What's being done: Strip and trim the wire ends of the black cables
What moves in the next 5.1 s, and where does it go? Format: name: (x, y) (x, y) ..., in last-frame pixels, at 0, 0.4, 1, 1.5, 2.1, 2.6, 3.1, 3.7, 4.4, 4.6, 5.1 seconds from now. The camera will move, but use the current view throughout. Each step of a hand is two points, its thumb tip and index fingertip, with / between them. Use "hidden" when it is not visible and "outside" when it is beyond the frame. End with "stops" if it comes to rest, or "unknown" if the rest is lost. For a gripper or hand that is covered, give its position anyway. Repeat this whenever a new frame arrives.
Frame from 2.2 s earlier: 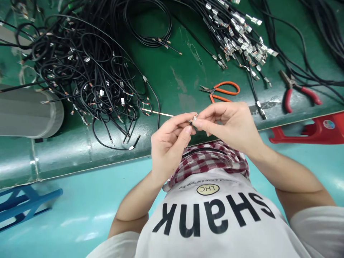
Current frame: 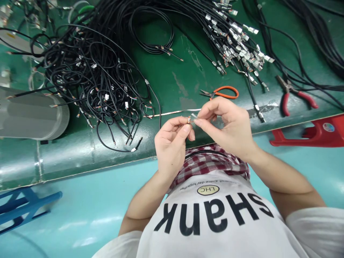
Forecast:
thin copper and silver strip: (176, 111) (176, 112) (174, 112) (170, 111) (169, 110) (167, 109) (164, 108) (162, 106) (161, 109) (162, 111) (171, 106)
left hand: (191, 127)/(190, 122) (189, 126)/(187, 124) (190, 128)/(183, 124) (185, 125)/(184, 130) (190, 128)/(182, 127) (182, 125)/(182, 133) (186, 126)/(182, 127) (179, 123)/(183, 131) (185, 124)/(187, 129) (187, 125)/(189, 131) (191, 126)/(187, 134)
right hand: (199, 120)/(201, 120) (196, 123)/(201, 124) (194, 123)/(200, 124) (188, 120)/(197, 118) (188, 119)/(197, 118) (183, 120)/(193, 114) (182, 119)/(193, 112) (179, 119)/(188, 111) (184, 120)/(194, 111) (188, 121)/(197, 110) (195, 125)/(199, 112)

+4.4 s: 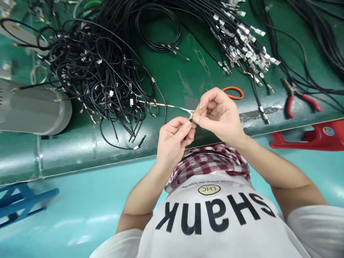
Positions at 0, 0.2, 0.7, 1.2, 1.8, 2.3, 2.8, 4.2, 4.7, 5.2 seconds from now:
black cable with stripped end: (166, 115) (167, 114) (168, 113) (166, 113) (163, 109) (164, 108) (167, 108) (167, 110) (168, 110) (170, 111)
thin copper and silver strip: (170, 106) (171, 108) (179, 104) (185, 97) (188, 84) (186, 88) stops
orange-handled scissors: (231, 92) (231, 92) (231, 92) (231, 92) (231, 92) (231, 92) (231, 92) (247, 110) (239, 111) (228, 137)
left hand: (193, 122)/(195, 128) (195, 123)/(196, 129) (198, 125)/(192, 133) (205, 127)/(201, 128) (208, 123)/(202, 124) (210, 121)/(204, 123) (212, 122)/(207, 124) (207, 128)/(210, 126) (210, 131)/(211, 129) (208, 124)/(210, 123)
right hand: (194, 118)/(203, 109) (197, 119)/(206, 109) (202, 124)/(207, 110) (199, 80)/(198, 70) (215, 52)/(210, 45) (227, 51)/(223, 29) (216, 122)/(210, 111) (225, 129)/(234, 117) (217, 123)/(225, 115) (219, 152)/(232, 140)

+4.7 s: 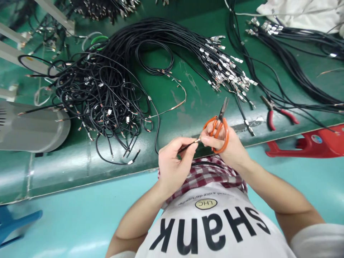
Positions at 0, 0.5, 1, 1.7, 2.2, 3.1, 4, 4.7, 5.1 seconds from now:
black cable with stripped end: (158, 130) (160, 131) (162, 135) (161, 132) (161, 132) (160, 133) (158, 135) (153, 136) (152, 137)
orange-handled scissors: (219, 129) (214, 152) (213, 150) (209, 148) (207, 147) (214, 151) (208, 150) (216, 136) (217, 135)
left hand: (196, 147)/(197, 145) (193, 141)/(196, 140) (197, 142)/(196, 145) (189, 138)/(193, 142) (189, 140)/(194, 145) (195, 143)/(195, 145) (195, 145)/(193, 145) (192, 146)/(195, 145) (191, 146)/(195, 142)
right hand: (202, 140)/(209, 133) (207, 166)/(218, 154) (205, 163)/(212, 156) (201, 159)/(212, 152) (199, 159)/(212, 149) (208, 164)/(216, 156) (199, 158)/(214, 154) (201, 147)/(209, 137) (199, 144)/(208, 135)

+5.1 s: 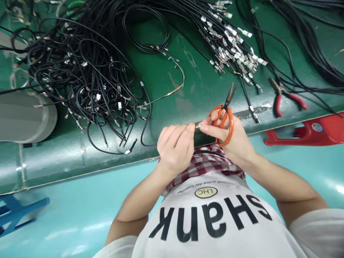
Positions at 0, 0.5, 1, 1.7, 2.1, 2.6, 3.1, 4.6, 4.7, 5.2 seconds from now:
black cable with stripped end: (147, 122) (148, 123) (150, 122) (146, 128) (148, 127) (151, 124) (150, 124) (155, 122) stops
orange-handled scissors: (224, 118) (223, 121) (223, 120) (212, 131) (215, 130) (211, 134) (214, 125) (224, 116) stops
left hand: (192, 133)/(197, 128) (192, 132)/(197, 126) (195, 132)/(198, 129) (196, 143)/(201, 142) (196, 145)/(203, 144) (196, 146)/(201, 146) (192, 139)/(198, 135) (199, 135)/(194, 136) stops
right hand: (202, 130)/(212, 121) (202, 130)/(212, 122) (202, 129)/(212, 121) (208, 140)/(212, 135) (208, 143)/(210, 137) (211, 144)/(213, 137) (204, 144)/(207, 134) (203, 131)/(213, 120) (201, 130)/(214, 120) (202, 126)/(212, 118)

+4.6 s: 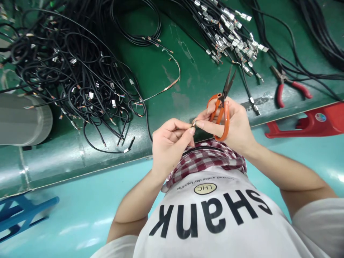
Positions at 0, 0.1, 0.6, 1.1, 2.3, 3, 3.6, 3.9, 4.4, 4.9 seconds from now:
orange-handled scissors: (221, 108) (220, 108) (220, 107) (219, 106) (209, 130) (217, 126) (208, 128) (208, 127) (221, 108) (219, 106)
left hand: (196, 130)/(190, 131) (196, 129)/(190, 131) (196, 128)/(190, 130) (193, 129)/(190, 129) (193, 126)/(191, 127) (190, 125)/(186, 122) (188, 121)/(187, 125) (189, 122)/(187, 126) (196, 124)/(190, 125) (191, 125)/(190, 125)
right hand: (198, 125)/(210, 114) (197, 124)/(210, 113) (198, 120)/(209, 111) (196, 123)/(207, 110) (197, 143)/(216, 135) (202, 133)/(216, 133) (194, 142)/(212, 133) (196, 141)/(215, 133) (198, 121)/(208, 113) (196, 119)/(208, 109)

